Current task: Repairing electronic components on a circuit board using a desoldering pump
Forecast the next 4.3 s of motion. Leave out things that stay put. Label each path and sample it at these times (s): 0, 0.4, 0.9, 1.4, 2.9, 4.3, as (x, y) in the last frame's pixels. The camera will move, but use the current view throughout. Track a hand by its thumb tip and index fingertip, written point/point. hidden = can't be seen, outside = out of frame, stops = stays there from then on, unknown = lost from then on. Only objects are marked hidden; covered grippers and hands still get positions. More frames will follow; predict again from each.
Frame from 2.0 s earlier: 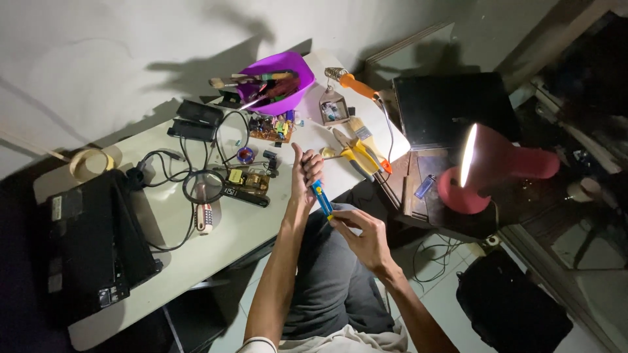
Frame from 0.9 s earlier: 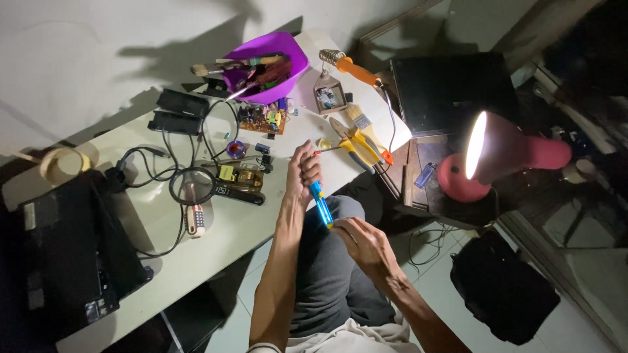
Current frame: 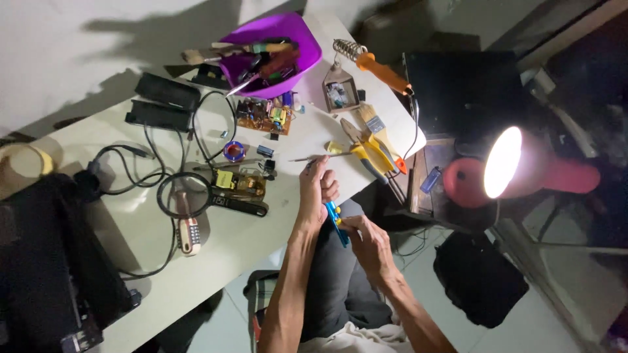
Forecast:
blue desoldering pump: (333, 214) (326, 208) (331, 217) (327, 214) (316, 208) (310, 203)
left hand: (329, 155)/(320, 171) (318, 154)/(309, 175) (312, 159)/(308, 178) (310, 154)/(304, 176) (308, 151)/(301, 173) (291, 153)/(297, 149)
right hand: (344, 225)/(343, 223) (346, 242)/(344, 229) (347, 225)/(336, 221) (347, 231)/(335, 220) (340, 240)/(331, 233) (329, 249)/(324, 243)

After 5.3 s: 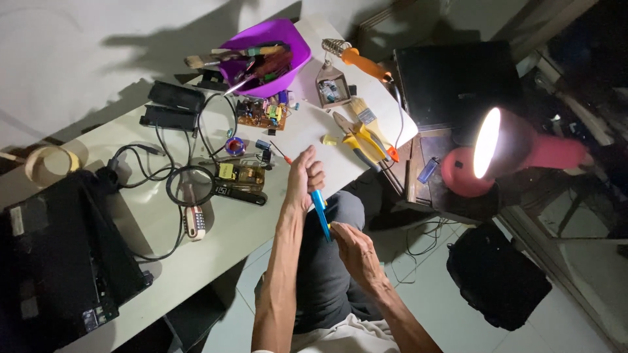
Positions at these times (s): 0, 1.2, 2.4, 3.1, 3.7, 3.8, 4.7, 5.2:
blue desoldering pump: (318, 203) (303, 196) (386, 199) (360, 215) (357, 215) (364, 219) (353, 216) (335, 202)
small red-handled screwdriver: (286, 158) (266, 140) stops
left hand: (313, 144)/(305, 166) (275, 139)/(280, 156) (385, 249)/(381, 232) (351, 185)/(353, 175) (352, 178)/(356, 172) (358, 179)/(360, 174) (345, 183)/(362, 184) (313, 162)/(325, 162)
right hand: (332, 233)/(328, 226) (323, 238)/(313, 227) (396, 192)/(374, 184) (362, 201)/(352, 215) (362, 203)/(356, 226) (376, 196)/(364, 231) (353, 208)/(338, 204) (361, 221)/(333, 211)

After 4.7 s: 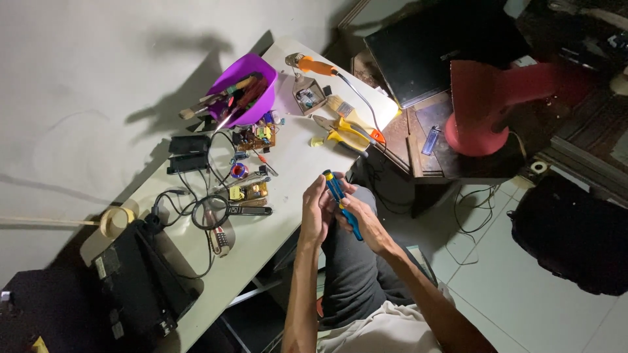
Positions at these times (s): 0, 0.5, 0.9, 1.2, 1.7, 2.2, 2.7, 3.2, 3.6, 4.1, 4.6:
blue desoldering pump: (343, 205) (321, 197) (316, 186) (312, 185) (309, 187) (309, 192) (306, 192) (308, 201) (251, 223) (231, 232) (225, 231)
left hand: (320, 178)/(341, 174) (291, 167)/(304, 164) (291, 152)/(301, 149) (285, 153)/(295, 148) (272, 162)/(294, 161) (280, 162)/(295, 167) (276, 163)/(290, 169) (279, 170)/(292, 181) (220, 193)/(229, 205) (197, 211)/(208, 226) (189, 211)/(201, 228)
right hand: (343, 198)/(333, 198) (346, 208)/(323, 205) (343, 220)/(325, 206) (334, 218)/(328, 216) (333, 219)/(334, 216) (360, 236)/(355, 221) (379, 293)/(379, 287) (362, 302)/(352, 303) (338, 228)/(335, 231) (273, 188)/(265, 175) (265, 199)/(258, 181)

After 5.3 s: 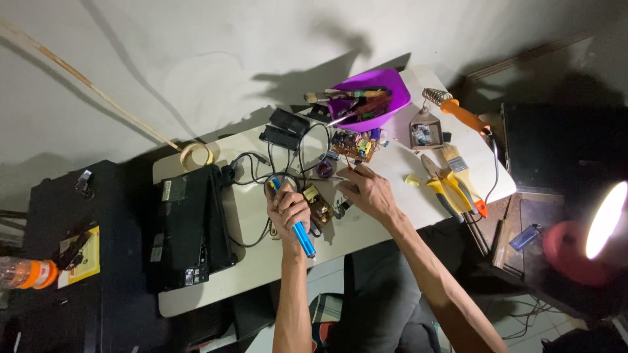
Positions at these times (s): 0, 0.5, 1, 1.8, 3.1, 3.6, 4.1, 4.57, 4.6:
blue desoldering pump: (293, 218) (294, 216) (293, 215) (289, 217) (290, 215) (290, 215) (288, 216) (271, 226) (270, 225)
small red-handled screwdriver: (351, 166) (351, 166) (354, 163) (345, 167) (336, 174) stops
left hand: (267, 185)/(275, 204) (267, 184)/(274, 203) (265, 183)/(273, 203) (265, 183)/(270, 204) (266, 183)/(271, 202) (266, 182)/(270, 202) (263, 183)/(269, 202) (244, 204)/(250, 213) (244, 204)/(250, 213)
right hand: (339, 185)/(340, 177) (339, 192)/(340, 187) (340, 181)/(344, 171) (341, 186)/(344, 178) (335, 191)/(348, 165) (341, 196)/(331, 179) (331, 207)/(325, 186) (328, 213)/(316, 197) (328, 213)/(315, 198)

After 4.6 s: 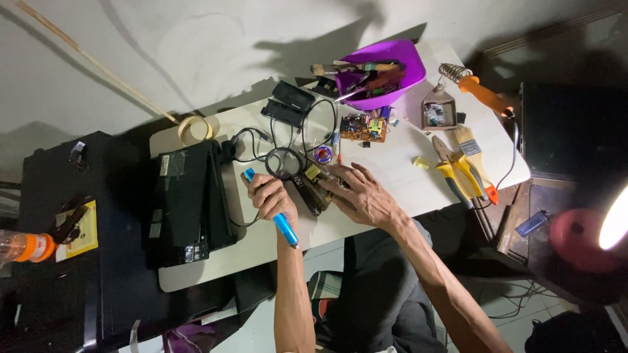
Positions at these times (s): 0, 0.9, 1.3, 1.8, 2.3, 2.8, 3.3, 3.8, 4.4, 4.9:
blue desoldering pump: (272, 208) (284, 201) (325, 190) (378, 195) (423, 193) (450, 220) (427, 198) (430, 196) (420, 197) (422, 199)
small circuit board with yellow transformer: (321, 181) (330, 175) stops
metal tweezers: (321, 167) (324, 144) stops
left hand: (244, 185)/(251, 194) (254, 167)/(263, 189) (294, 163)/(310, 175) (356, 163)/(384, 194) (429, 178)/(422, 204) (446, 231)/(449, 219) (412, 149)/(423, 160) (416, 139)/(425, 150) (422, 143)/(422, 155) (429, 140)/(430, 160)
right hand: (332, 196)/(319, 181) (336, 185)/(335, 174) (347, 211)/(344, 211) (385, 223)/(388, 216) (436, 226)/(446, 221) (484, 225)/(485, 211) (443, 230)/(450, 219) (438, 237)/(439, 228) (421, 238)/(424, 232) (422, 238)/(427, 238)

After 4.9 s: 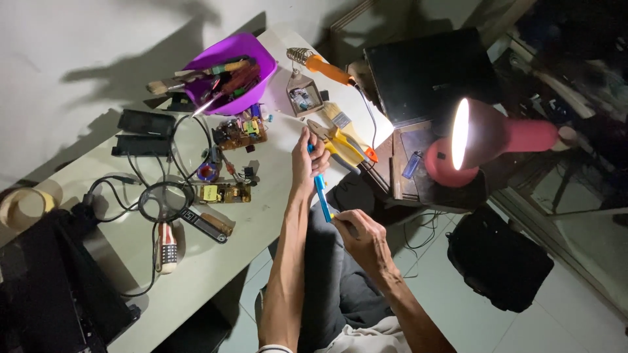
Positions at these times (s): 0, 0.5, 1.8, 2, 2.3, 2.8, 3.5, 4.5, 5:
blue desoldering pump: (319, 184) (318, 189) (309, 178) (313, 181) (319, 178) (331, 190) (345, 188) (334, 175) (325, 172)
left hand: (305, 127)/(313, 145) (301, 132)/(310, 148) (272, 139)/(299, 147) (274, 142)/(304, 146) (289, 142)/(309, 143) (291, 166)/(298, 158) (306, 211)/(303, 202) (325, 224)/(330, 233) (325, 252)/(336, 250)
right hand: (332, 221)/(335, 219) (326, 206)/(328, 204) (330, 209)/(325, 195) (326, 215)/(326, 202) (335, 210)/(334, 198) (349, 203)/(347, 193) (357, 185)/(349, 173) (343, 174)/(332, 156) (329, 176)/(324, 147)

